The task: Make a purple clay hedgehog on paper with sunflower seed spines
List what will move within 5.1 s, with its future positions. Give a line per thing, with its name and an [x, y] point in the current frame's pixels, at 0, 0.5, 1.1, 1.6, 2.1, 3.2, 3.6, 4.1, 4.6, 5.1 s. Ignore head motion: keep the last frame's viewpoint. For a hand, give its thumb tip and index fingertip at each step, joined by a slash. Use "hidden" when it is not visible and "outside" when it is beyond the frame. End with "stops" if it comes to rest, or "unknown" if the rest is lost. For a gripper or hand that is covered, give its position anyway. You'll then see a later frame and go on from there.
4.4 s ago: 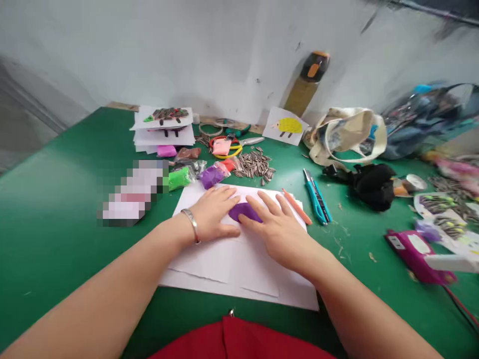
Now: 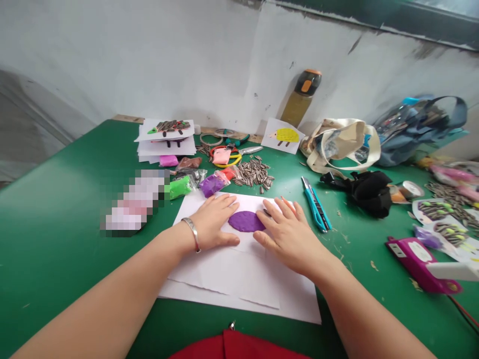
right hand: [257, 232]/[257, 215] [261, 233]/[261, 216] [262, 236]/[262, 219] [267, 249]/[264, 226] [265, 257]/[261, 236] [253, 264]/[246, 233] [251, 260]/[248, 229] [258, 251]/[257, 225] [260, 249]/[259, 226] [257, 253]/[255, 223]

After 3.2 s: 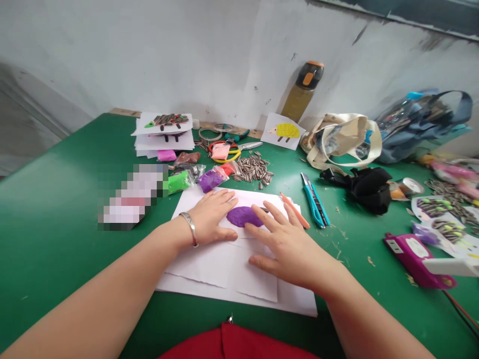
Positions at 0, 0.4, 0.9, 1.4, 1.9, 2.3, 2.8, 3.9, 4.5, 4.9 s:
right hand: [250, 258]/[244, 228] [248, 254]/[246, 224] [255, 246]/[254, 220] [257, 244]/[257, 221] [254, 248]/[252, 218] [244, 253]/[245, 219] [239, 252]/[240, 216] unknown

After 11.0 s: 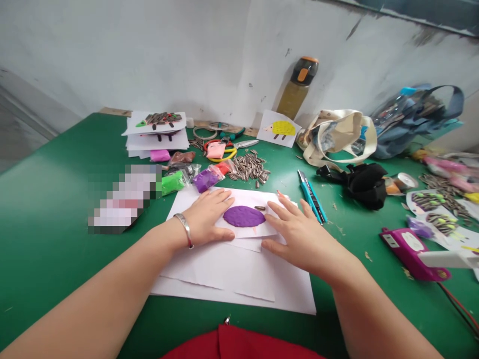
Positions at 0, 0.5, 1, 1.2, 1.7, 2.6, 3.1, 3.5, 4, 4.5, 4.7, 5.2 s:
right hand: [266, 239]/[262, 218] [265, 244]/[262, 222] [261, 256]/[258, 233] [261, 254]/[257, 230] [244, 266]/[238, 230] [237, 260]/[236, 220] [235, 259]/[238, 214] [235, 248]/[239, 210] [237, 244]/[240, 209] [246, 243]/[248, 212] [247, 241]/[248, 210] [246, 249]/[245, 216]

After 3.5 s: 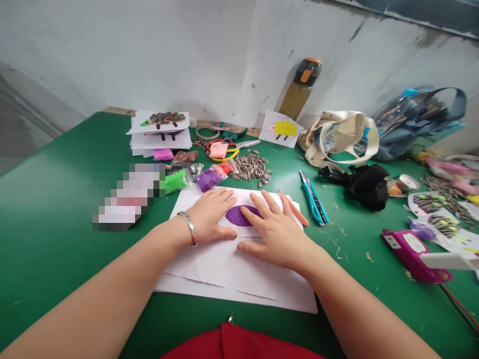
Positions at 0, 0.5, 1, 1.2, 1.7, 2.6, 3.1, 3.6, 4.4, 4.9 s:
left hand: [235, 234]/[238, 202] [236, 235]/[238, 202] [235, 235]/[237, 202] [236, 235]/[238, 202] [236, 235]/[237, 202] [237, 235]/[238, 202] [238, 234]/[238, 202] [237, 234]/[239, 202] [228, 210]/[236, 206] [227, 210]/[236, 205]
right hand: [238, 247]/[241, 209] [239, 243]/[242, 208] [247, 242]/[250, 211] [249, 240]/[250, 209] [248, 248]/[247, 216] [244, 255]/[241, 225] [259, 227]/[254, 211] [264, 222]/[254, 227] [239, 239]/[233, 236] [230, 244]/[225, 222]

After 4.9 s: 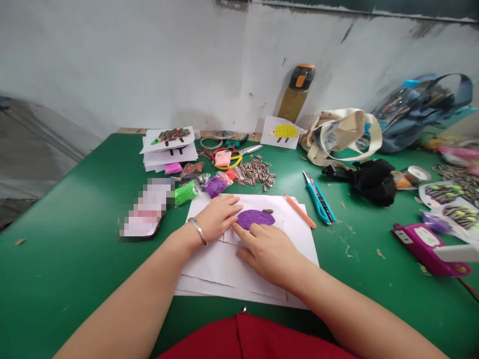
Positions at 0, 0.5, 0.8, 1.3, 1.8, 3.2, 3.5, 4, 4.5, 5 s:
right hand: [241, 248]/[235, 227] [241, 248]/[238, 228] [242, 248]/[240, 231] [248, 251]/[241, 229] [253, 253]/[245, 231] [262, 254]/[252, 231] [260, 253]/[251, 230] [267, 251]/[260, 229] [274, 239]/[270, 221] [270, 230]/[265, 218]

